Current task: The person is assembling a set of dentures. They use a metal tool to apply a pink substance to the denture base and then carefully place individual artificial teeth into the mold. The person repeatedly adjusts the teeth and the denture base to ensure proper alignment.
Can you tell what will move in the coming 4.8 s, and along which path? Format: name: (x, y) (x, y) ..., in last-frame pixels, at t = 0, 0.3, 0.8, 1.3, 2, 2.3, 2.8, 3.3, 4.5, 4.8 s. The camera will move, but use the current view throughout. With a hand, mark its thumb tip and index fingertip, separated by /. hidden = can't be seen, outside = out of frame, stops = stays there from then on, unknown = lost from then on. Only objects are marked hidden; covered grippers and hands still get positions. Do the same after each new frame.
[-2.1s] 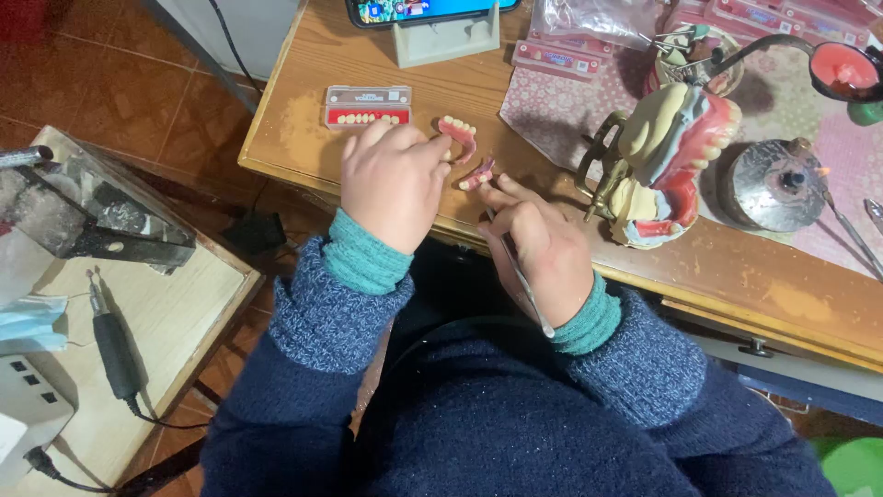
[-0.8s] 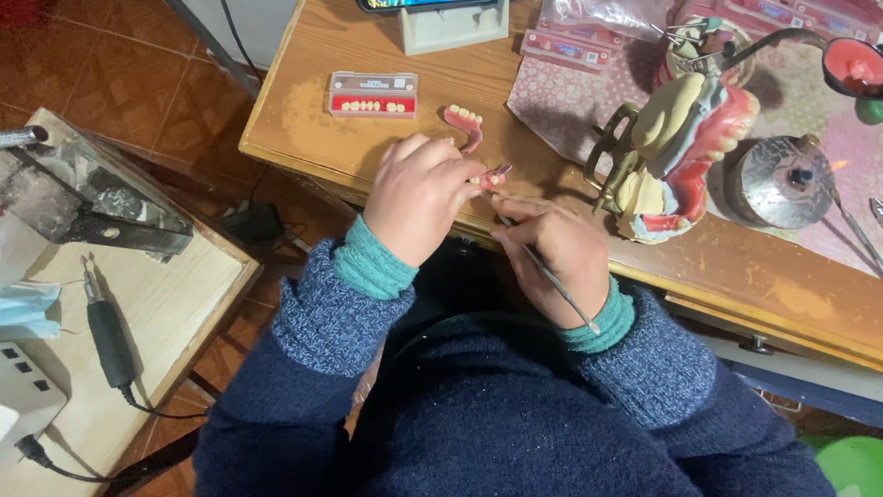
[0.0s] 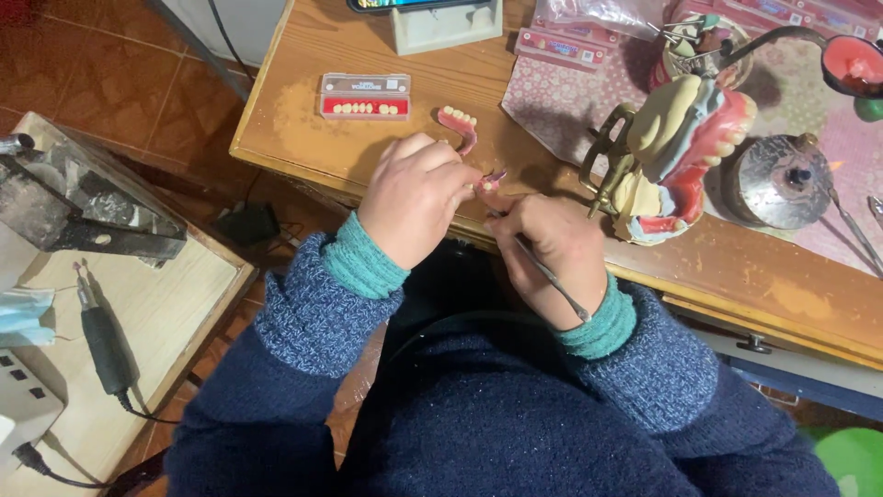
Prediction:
small pink denture fragment: (490, 182) (489, 182) (485, 181) (486, 183) (480, 177) (475, 195) (488, 188) (609, 296) hidden hidden
metal carving tool with curved tip: (542, 268) (541, 264) (533, 265) (542, 266) (527, 278) (660, 251) outside (847, 177) stops
left hand: (468, 191)/(470, 183) (468, 192)/(471, 181) (464, 190)/(468, 174) (412, 168)/(410, 154) (448, 191)/(449, 156) (471, 207)/(479, 173) (491, 202)/(486, 182) (601, 307)/(612, 282) (484, 242)/(486, 204) (388, 128)/(391, 108)
right hand: (492, 228)/(507, 233) (492, 223)/(504, 228) (482, 226)/(496, 226) (487, 227)/(514, 225) (480, 238)/(513, 232) (473, 246)/(500, 234) outside (719, 329)/(747, 296) (731, 366)/(732, 352) (628, 343)/(635, 326)

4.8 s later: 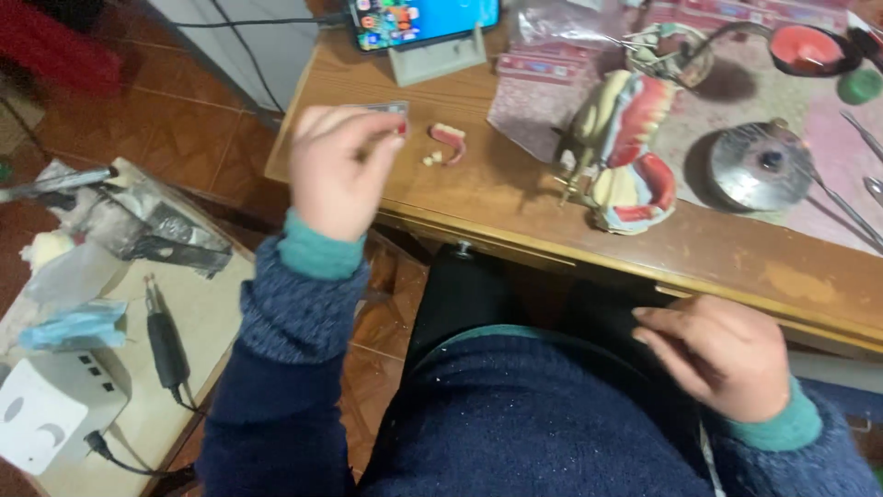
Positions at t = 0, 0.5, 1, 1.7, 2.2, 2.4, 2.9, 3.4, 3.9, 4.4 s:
curved pink partial denture with teeth: (450, 139) (455, 135) (532, 217) (513, 176) (475, 83) (458, 79) stops
loose ivory artificial tooth: (437, 156) (437, 156) (437, 156) (437, 156) (437, 156) (437, 156) (427, 143) (424, 144) (435, 146) (477, 160)
left hand: (395, 140)/(395, 122) (454, 132)/(445, 125) (531, 222)/(535, 217) (510, 182)/(487, 164) (469, 79)/(471, 78) (426, 92)/(426, 91) (425, 150)/(424, 141) (418, 148)/(433, 141) (426, 151)/(446, 143) (474, 163)/(469, 153)
right hand: (641, 335)/(645, 316) (523, 300)/(527, 285) (553, 251)/(567, 239) (593, 246)/(609, 230) (684, 231)/(692, 232) (683, 230)/(691, 232) (672, 233)/(681, 233) (663, 230)/(671, 236) (665, 232)/(675, 235) (845, 247)/(853, 241)

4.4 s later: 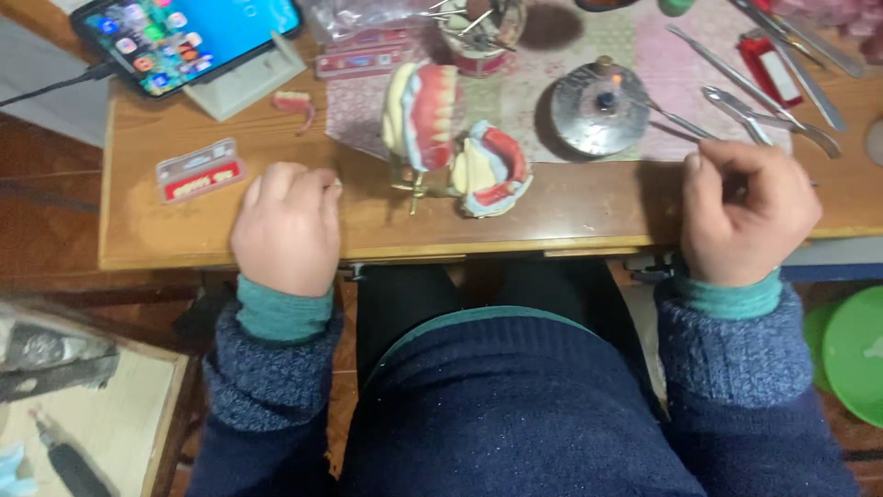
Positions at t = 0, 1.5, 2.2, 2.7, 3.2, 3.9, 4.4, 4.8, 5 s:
brass articulator with upper and lower denture casts: (448, 142) (448, 144) (436, 142) (432, 139) stops
left hand: (337, 187)/(328, 178) (454, 151)/(435, 85) (426, 135)/(411, 83) (416, 137)/(404, 85) (414, 135)/(408, 92) (414, 136)/(408, 87) stops
right hand: (706, 171)/(709, 163) (691, 115)/(668, 102) (698, 121)/(671, 109) (707, 121)/(679, 107) (704, 120)/(676, 111) (705, 122)/(673, 117) stops

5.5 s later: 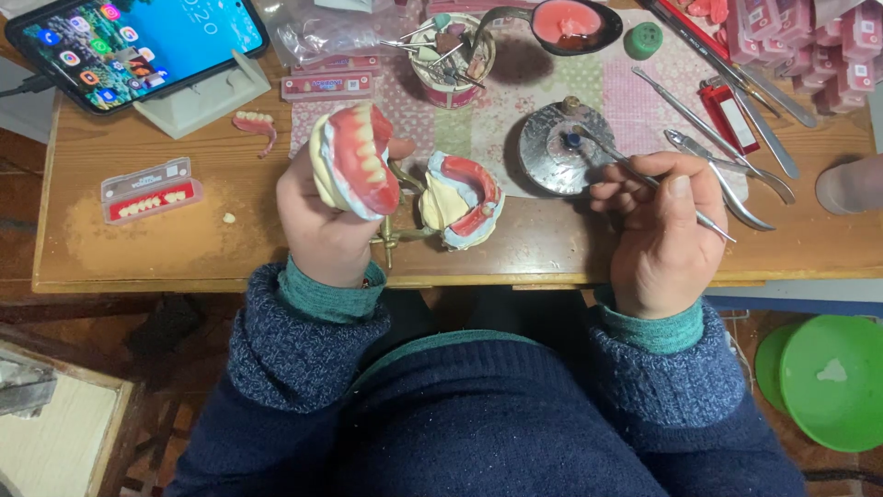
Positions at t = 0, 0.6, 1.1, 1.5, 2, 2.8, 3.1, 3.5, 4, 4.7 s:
straight metal wax spatula: (658, 185) (656, 187) (652, 192) (545, 275) (533, 277) stops
brass articulator with upper and lower denture casts: (400, 179) (408, 161) (425, 152) (414, 155) (403, 154) (400, 151) (402, 153) (405, 156) (407, 159) (418, 163)
left hand: (389, 184)/(368, 122) (409, 163)/(387, 109) (431, 152)/(414, 102) (416, 150)/(403, 115) (408, 152)/(395, 111) (405, 145)/(384, 100) (407, 149)/(383, 98) (413, 156)/(389, 106) (412, 155)/(392, 103) (426, 164)/(410, 120)
right hand: (683, 176)/(649, 172) (680, 178)/(646, 173) (673, 186)/(641, 179) (537, 286)/(518, 254) (525, 287)/(503, 258) (527, 288)/(505, 259) (528, 286)/(509, 256) (528, 282)/(513, 255) (527, 283)/(516, 253) (518, 281)/(511, 246)

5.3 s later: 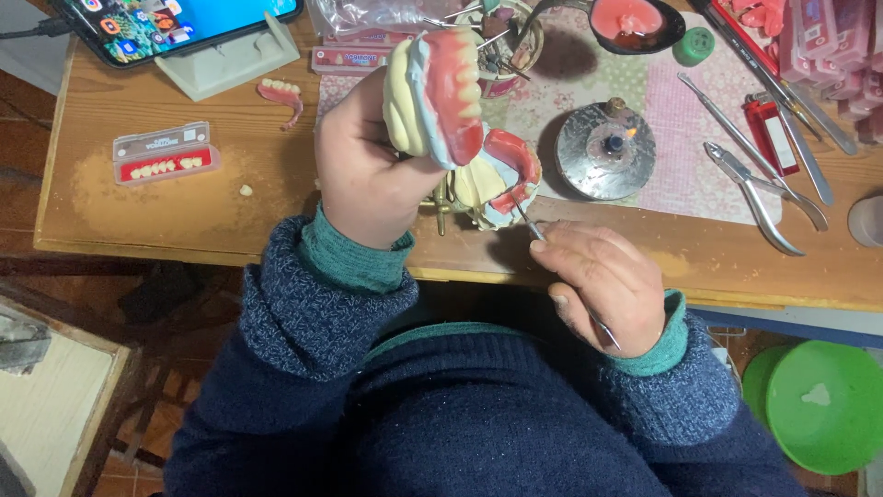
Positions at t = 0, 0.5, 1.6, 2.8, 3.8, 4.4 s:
straight metal wax spatula: (566, 272) (572, 275) (581, 276) (749, 75) (588, 263) (578, 265)
left hand: (464, 137)/(453, 82) (459, 136)/(445, 89) (452, 129)/(440, 79) (448, 127)/(435, 59) stops
right hand: (546, 281)/(542, 247) (560, 281)/(551, 252) (566, 281)/(556, 252) (818, 65)/(746, 76) (577, 272)/(567, 253) (564, 270)/(560, 249)

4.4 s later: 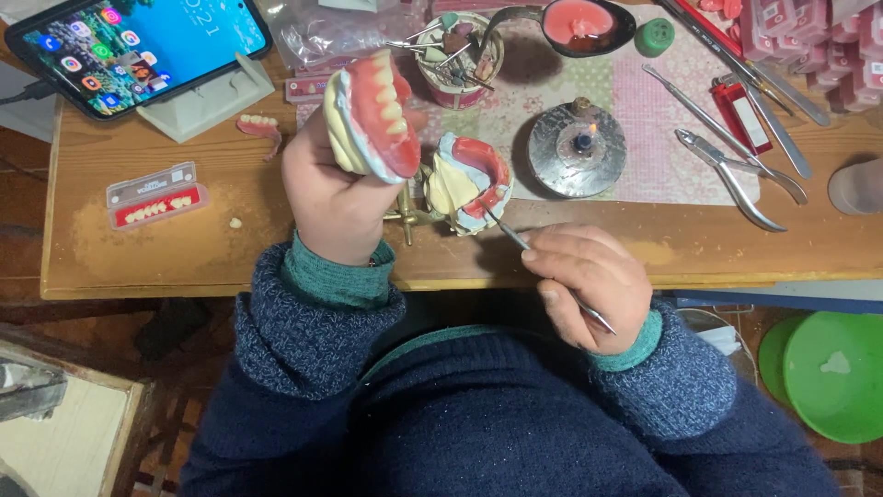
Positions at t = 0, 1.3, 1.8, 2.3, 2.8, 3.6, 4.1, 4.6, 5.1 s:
straight metal wax spatula: (549, 269) (565, 261) (732, 90) (735, 134) (674, 180) (671, 194) stops
brass articulator with upper and lower denture casts: (410, 149) (412, 148) (417, 152) (411, 149) (413, 147) (397, 136) (327, 125) (374, 136) (392, 149)
left hand: (411, 152)/(389, 89) (412, 151)/(389, 82) (413, 145)/(392, 83) (404, 139)/(389, 83) (408, 139)/(394, 83) (390, 111)/(368, 56) (315, 94)/(278, 39) (367, 109)/(336, 57) (386, 128)/(362, 82)
right hand: (542, 275)/(536, 255) (557, 274)/(549, 256) (760, 80)/(725, 68) (722, 216)/(752, 122) (675, 190)/(674, 180) (447, 334)/(428, 286) (410, 312)/(420, 219) (573, 303)/(650, 234) (750, 317)/(764, 324)

